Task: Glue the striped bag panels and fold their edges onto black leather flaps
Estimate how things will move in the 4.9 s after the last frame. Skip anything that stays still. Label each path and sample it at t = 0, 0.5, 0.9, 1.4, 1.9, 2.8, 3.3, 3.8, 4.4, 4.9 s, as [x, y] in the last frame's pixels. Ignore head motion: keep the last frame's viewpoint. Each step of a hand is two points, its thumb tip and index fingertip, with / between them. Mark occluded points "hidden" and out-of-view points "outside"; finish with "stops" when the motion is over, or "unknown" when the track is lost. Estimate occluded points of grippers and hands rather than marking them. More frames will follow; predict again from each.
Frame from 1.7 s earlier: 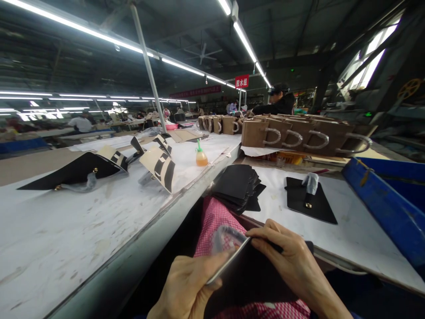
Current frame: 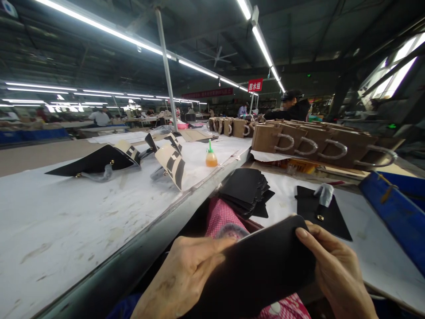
black leather flap with handle: [249, 270] [258, 267] [271, 268] [271, 265] [272, 259] [284, 265] [252, 264] [227, 260] [227, 266] [219, 224]
left hand: [221, 253]/[242, 240] [231, 246]/[242, 253] [244, 246]/[256, 248] [253, 241]/[263, 251] [256, 240]/[262, 250] [283, 231]/[294, 235] [246, 201]/[253, 216] [196, 212]/[228, 206] [217, 223]/[216, 221] [213, 235]/[217, 232]

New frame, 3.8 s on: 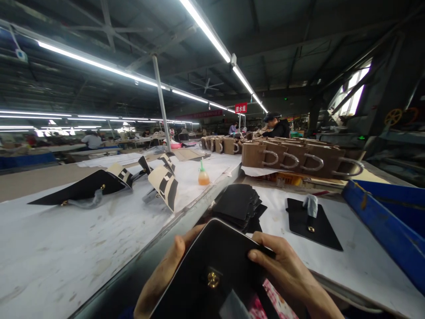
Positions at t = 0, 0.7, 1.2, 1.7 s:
black leather flap with handle: [216, 279] [218, 287] [209, 244] [205, 246]
left hand: [185, 231]/[215, 224] [207, 243]/[206, 240] [204, 256]/[209, 253] [199, 265]/[204, 265]
right hand: [245, 250]/[256, 262] [234, 250]/[236, 254] [231, 223]/[233, 223] [228, 242]/[236, 236]

